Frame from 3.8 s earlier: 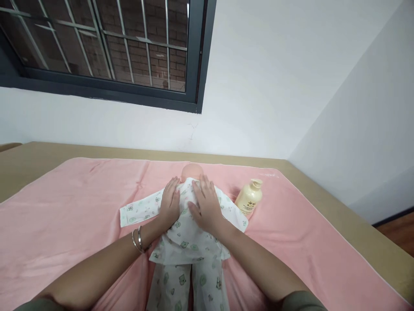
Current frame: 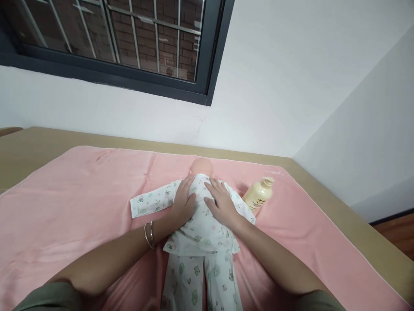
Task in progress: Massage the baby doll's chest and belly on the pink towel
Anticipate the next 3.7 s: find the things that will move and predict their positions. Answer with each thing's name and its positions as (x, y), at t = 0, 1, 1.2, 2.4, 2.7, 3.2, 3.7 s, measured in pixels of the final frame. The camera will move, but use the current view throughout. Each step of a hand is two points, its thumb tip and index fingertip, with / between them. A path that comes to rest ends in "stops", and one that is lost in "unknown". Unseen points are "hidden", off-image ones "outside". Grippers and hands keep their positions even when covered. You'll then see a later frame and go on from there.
right hand: (205, 196)/(203, 182) (201, 222)/(195, 203) (212, 203)/(202, 199) (210, 187)/(209, 180) (202, 201)/(203, 185) stops

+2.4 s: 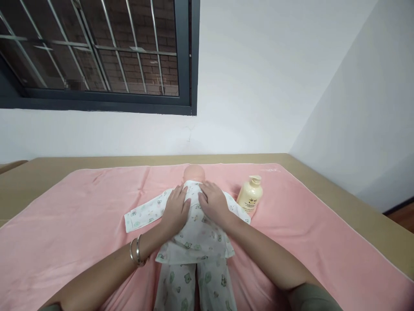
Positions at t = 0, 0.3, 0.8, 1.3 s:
right hand: (200, 192)/(199, 185) (192, 207)/(192, 191) stops

